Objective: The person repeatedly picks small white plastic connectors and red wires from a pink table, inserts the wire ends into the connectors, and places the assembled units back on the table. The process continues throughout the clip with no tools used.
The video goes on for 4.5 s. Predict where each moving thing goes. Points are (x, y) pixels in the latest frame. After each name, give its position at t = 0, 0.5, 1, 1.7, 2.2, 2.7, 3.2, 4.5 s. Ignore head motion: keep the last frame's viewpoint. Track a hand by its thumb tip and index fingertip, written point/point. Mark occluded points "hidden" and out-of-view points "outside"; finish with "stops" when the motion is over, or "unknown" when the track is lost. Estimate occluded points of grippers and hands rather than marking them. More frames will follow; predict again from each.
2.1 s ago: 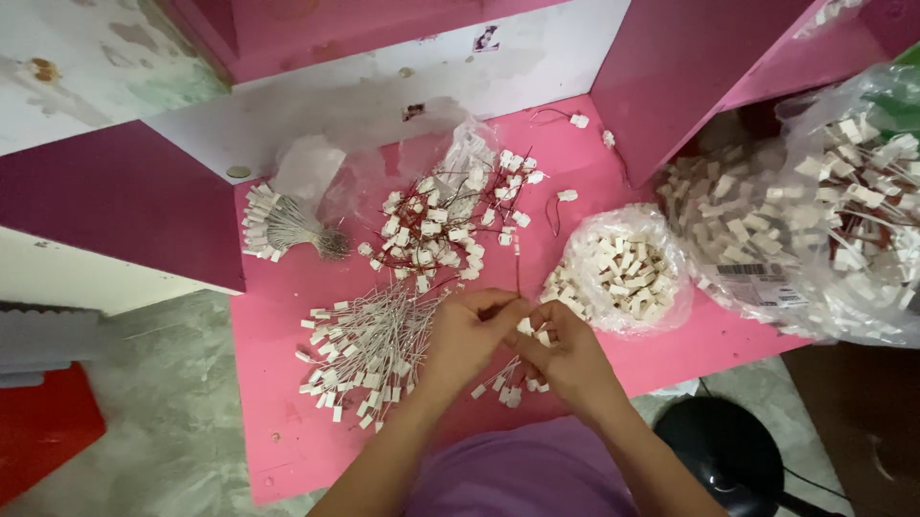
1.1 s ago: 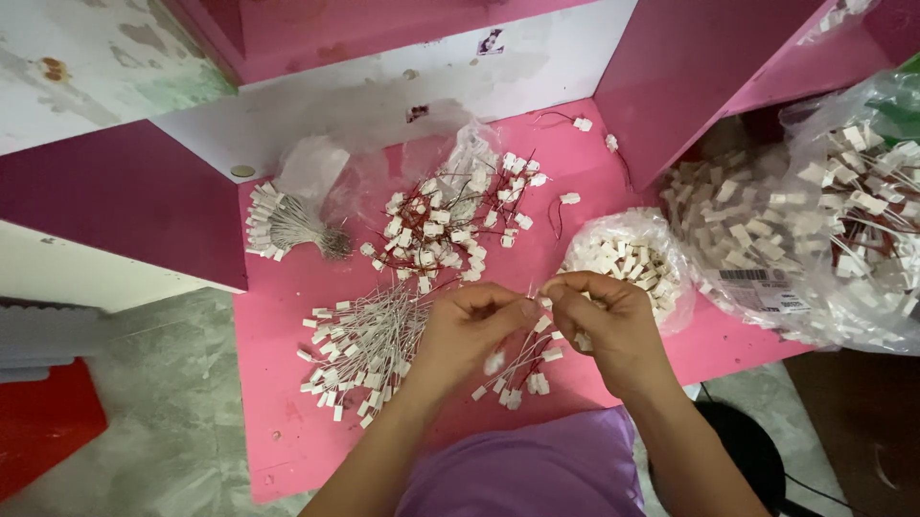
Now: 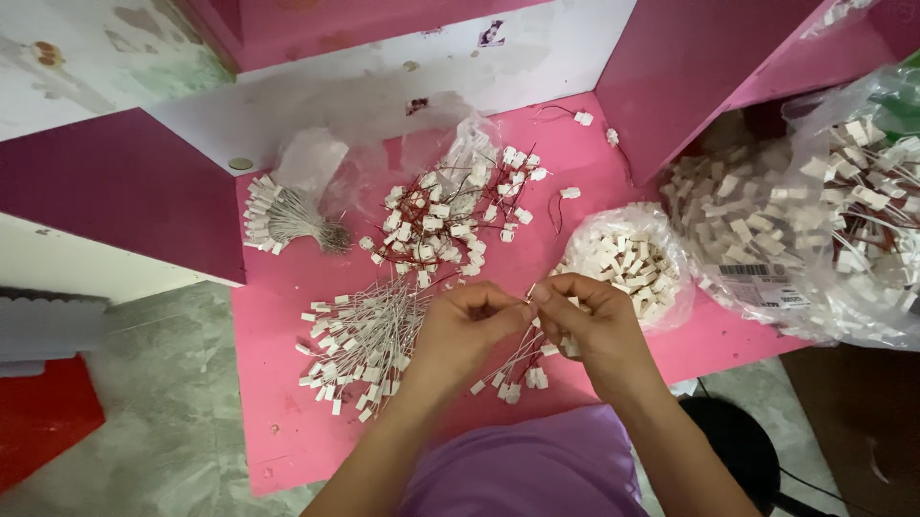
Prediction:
red wire with white connector: (486, 364) (477, 371) (468, 378) (477, 373) (475, 371) hidden hidden hidden
handful of white plastic housings: (569, 345) (567, 344) (574, 334) (557, 347) (560, 358) (570, 344) (557, 353) (548, 351)
left hand: (526, 313)/(526, 318) (519, 315)/(519, 320) (509, 329)/(508, 338) (517, 319)/(514, 327) (500, 308)/(502, 315) (520, 336)/(505, 345) (515, 333)/(505, 340) (494, 307)/(496, 313)
right hand: (547, 290)/(538, 300) (545, 290)/(532, 292) (554, 302)/(535, 286) (535, 297)/(523, 293) (528, 316)/(511, 299) (554, 280)/(549, 316) (538, 288)/(537, 318) (534, 283)/(514, 294)

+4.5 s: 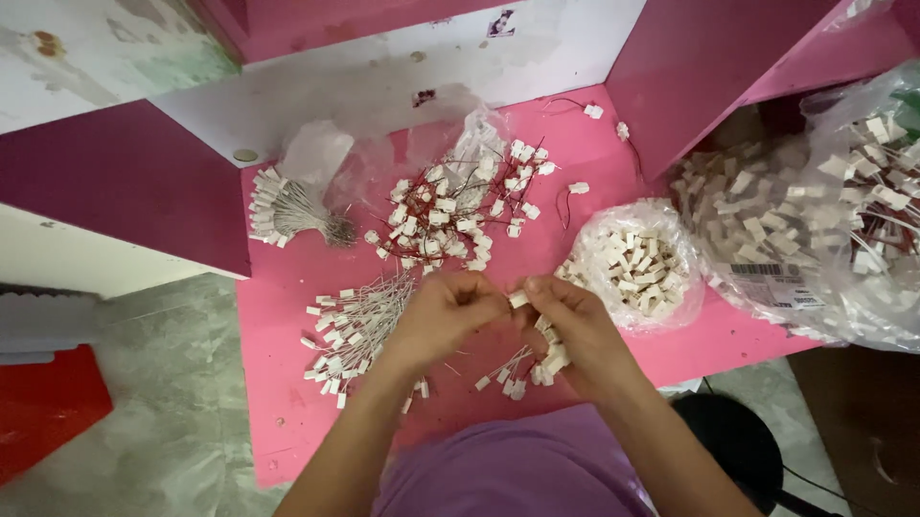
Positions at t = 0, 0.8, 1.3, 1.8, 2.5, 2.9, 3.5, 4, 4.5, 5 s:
red wire with white connector: hidden (502, 347) (490, 349) (477, 350) hidden hidden (481, 374) (471, 378) (411, 445) (430, 421)
handful of white plastic housings: (552, 349) (581, 336) (547, 323) (551, 329) (560, 327) (552, 335) (554, 342) (541, 349) (476, 384) (517, 335)
white two-wire lead with plug: hidden hidden hidden hidden hidden hidden hidden (380, 400) (437, 368) (427, 389)
left hand: (498, 304)/(500, 310) (479, 297)/(479, 291) (510, 289)/(510, 280) (516, 299)/(518, 286) (528, 311)/(526, 291) (522, 318)/(516, 303) (387, 372)/(380, 375) (400, 401)/(386, 421) (418, 351)/(431, 346) (452, 316)/(462, 317)
right hand: (539, 280)/(518, 291) (569, 293)/(561, 306) (528, 287)/(517, 291) (534, 297)/(520, 298) (547, 283)/(548, 297) (532, 295)/(539, 311) (534, 303)/(534, 317) (518, 311)/(521, 327) (441, 371)/(451, 384) (482, 318)/(470, 321)

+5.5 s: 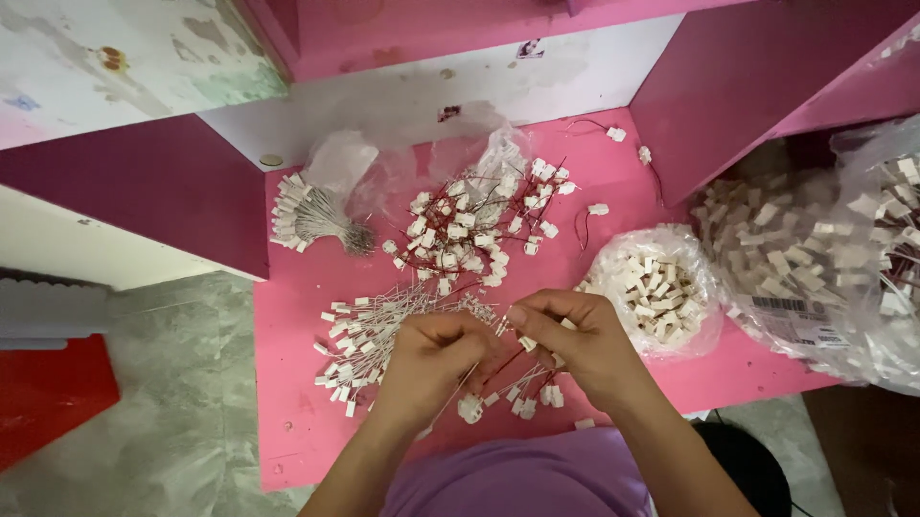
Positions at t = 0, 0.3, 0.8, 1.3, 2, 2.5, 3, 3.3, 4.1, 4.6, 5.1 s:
handful of white plastic housings: (543, 346) (548, 340) (565, 331) (579, 331) (583, 341) (583, 347) (722, 340) (746, 365) (640, 351) (590, 350) (596, 353)
white two-wire lead with plug: (450, 401) (503, 338) (514, 347) (520, 341) (484, 349) (547, 332) (600, 317) (646, 344) (548, 348) (539, 342) hidden
left hand: (485, 347)/(498, 352) (481, 357)/(487, 366) (496, 358)/(489, 371) (501, 354)/(510, 344) (507, 346)/(502, 347) (525, 342)/(513, 346) (604, 415)/(604, 414) (594, 404)/(600, 384) (488, 288)/(478, 280) (555, 304)/(561, 292) (559, 319)/(570, 302)
right hand: (516, 316)/(512, 328) (528, 306)/(524, 322) (517, 320)/(515, 333) (540, 319)/(529, 320) (538, 327)/(521, 321) (539, 326)/(527, 323) (723, 285)/(706, 302) (746, 310)/(727, 321) (631, 307)/(614, 322) (575, 313)/(563, 318) (582, 313)/(569, 317)

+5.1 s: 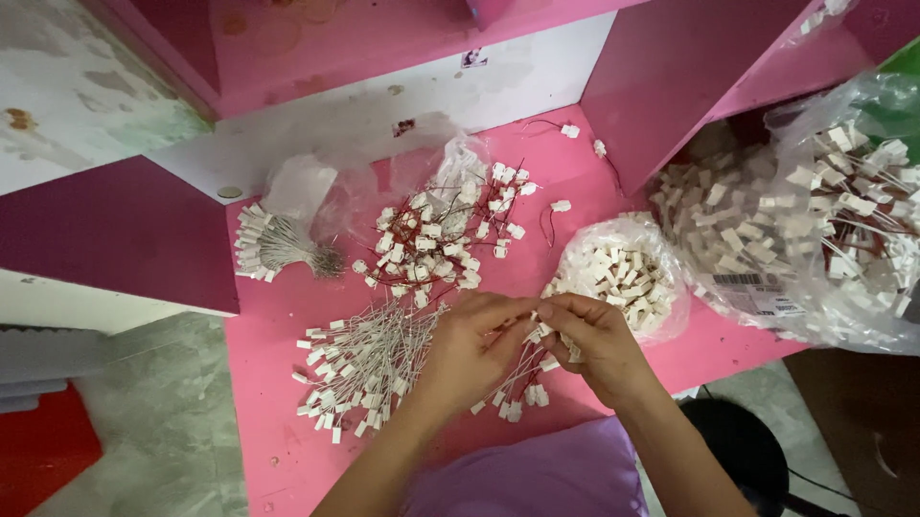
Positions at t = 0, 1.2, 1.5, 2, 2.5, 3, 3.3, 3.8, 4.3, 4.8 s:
red wire with white connector: (559, 207) (559, 207) (559, 207) (559, 207) (555, 203) (549, 272) (558, 307) (550, 338) (529, 361) (515, 356)
handful of white plastic housings: (568, 348) (567, 356) hidden hidden hidden (581, 293) (592, 289) (612, 282) (600, 304) (572, 313)
left hand: (523, 320)/(533, 302) (531, 338)/(530, 315) (536, 347)/(533, 328) (556, 365)/(557, 355) (527, 338)/(517, 325) (535, 254)/(537, 249) (554, 275)/(556, 271) (564, 274)/(572, 286) (542, 295)/(562, 313) (521, 324)/(536, 338)
right hand: (549, 310)/(539, 315) (545, 308)/(552, 327) (544, 320)/(549, 337) (605, 230)/(604, 247) (562, 212)/(558, 206) (548, 265)/(547, 285) (559, 306)/(568, 322) (579, 253)/(566, 273) (562, 274)/(558, 284) (532, 303)/(530, 311)

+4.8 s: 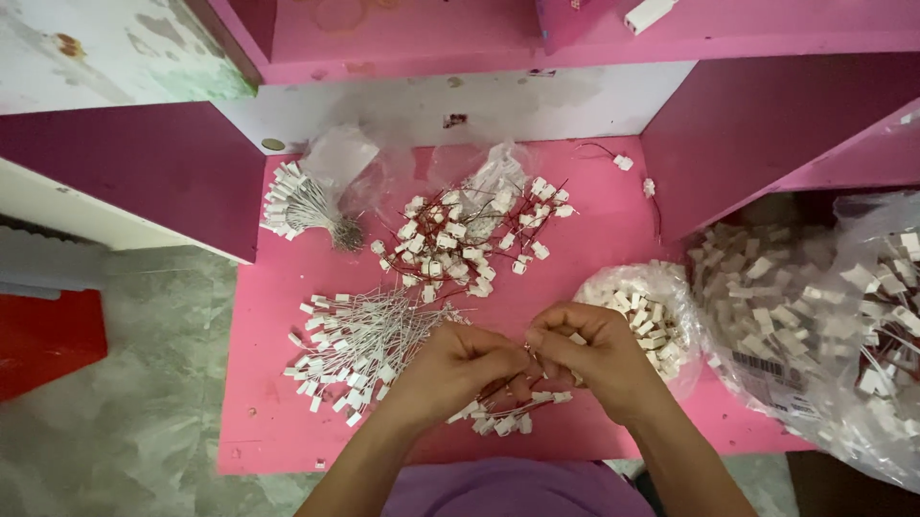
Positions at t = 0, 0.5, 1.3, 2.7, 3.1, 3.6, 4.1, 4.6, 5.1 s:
red wire with white connector: (503, 391) (499, 394) (518, 397) (537, 389) (534, 385) (534, 372) (517, 363) (512, 380) hidden
handful of white plastic housings: (574, 359) (545, 350) (588, 375) (601, 368) (596, 375) (588, 376) (596, 374) (573, 368) (557, 363)
left hand: (518, 358)/(530, 376) (500, 360)/(509, 373) (530, 374)/(536, 387) (541, 367)/(538, 385) (539, 357)/(538, 381) (530, 353)/(533, 368) (462, 322)/(455, 327) (476, 322)/(458, 325) (523, 337)/(521, 330)
right hand: (536, 338)/(532, 344) (557, 326)/(525, 319) (562, 325)/(551, 333) (568, 321)/(559, 341) (556, 338)/(546, 352) (558, 332)/(548, 350) (569, 343)/(564, 354) (547, 331)/(550, 355) (540, 329)/(528, 337)

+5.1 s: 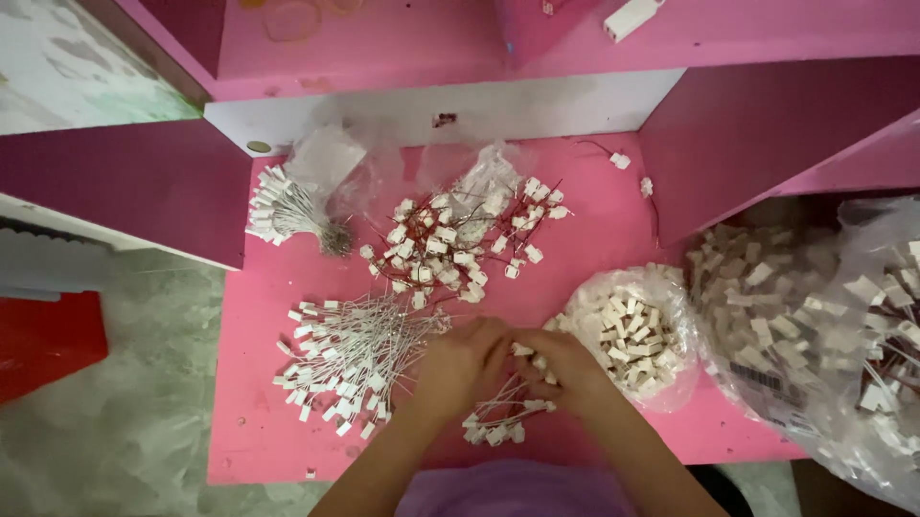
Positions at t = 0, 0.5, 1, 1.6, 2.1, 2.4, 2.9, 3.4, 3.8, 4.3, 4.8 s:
red wire with white connector: hidden hidden hidden hidden (479, 367) (462, 408) (416, 410) (394, 431) (454, 415) (419, 426) (450, 430)
handful of white plastic housings: (540, 366) (546, 364) (549, 365) (553, 362) (556, 360) (517, 375) (458, 380) (458, 381) (495, 358) (497, 380) hidden
white two-wire lead with plug: hidden hidden hidden hidden hidden (348, 362) (406, 354) (403, 349) (428, 300) (452, 333) (460, 341)
left hand: (503, 342)/(502, 335) (508, 343)/(510, 325) (513, 354)/(512, 333) (501, 361)/(499, 345) (343, 351)/(335, 355) (339, 340)/(348, 342) (398, 342)/(402, 358) (355, 330)/(390, 321) (349, 336)/(378, 327) (446, 335)/(455, 334) (459, 330)/(471, 332)
right hand: (524, 331)/(512, 339) (526, 331)/(516, 335) (529, 321)/(532, 339) (514, 331)/(522, 351) (542, 318)/(537, 329) (496, 341)/(493, 358) (428, 363)/(432, 369) (430, 362)/(433, 366) (464, 338)/(451, 340) (469, 349)/(460, 365) (459, 393)/(460, 403)

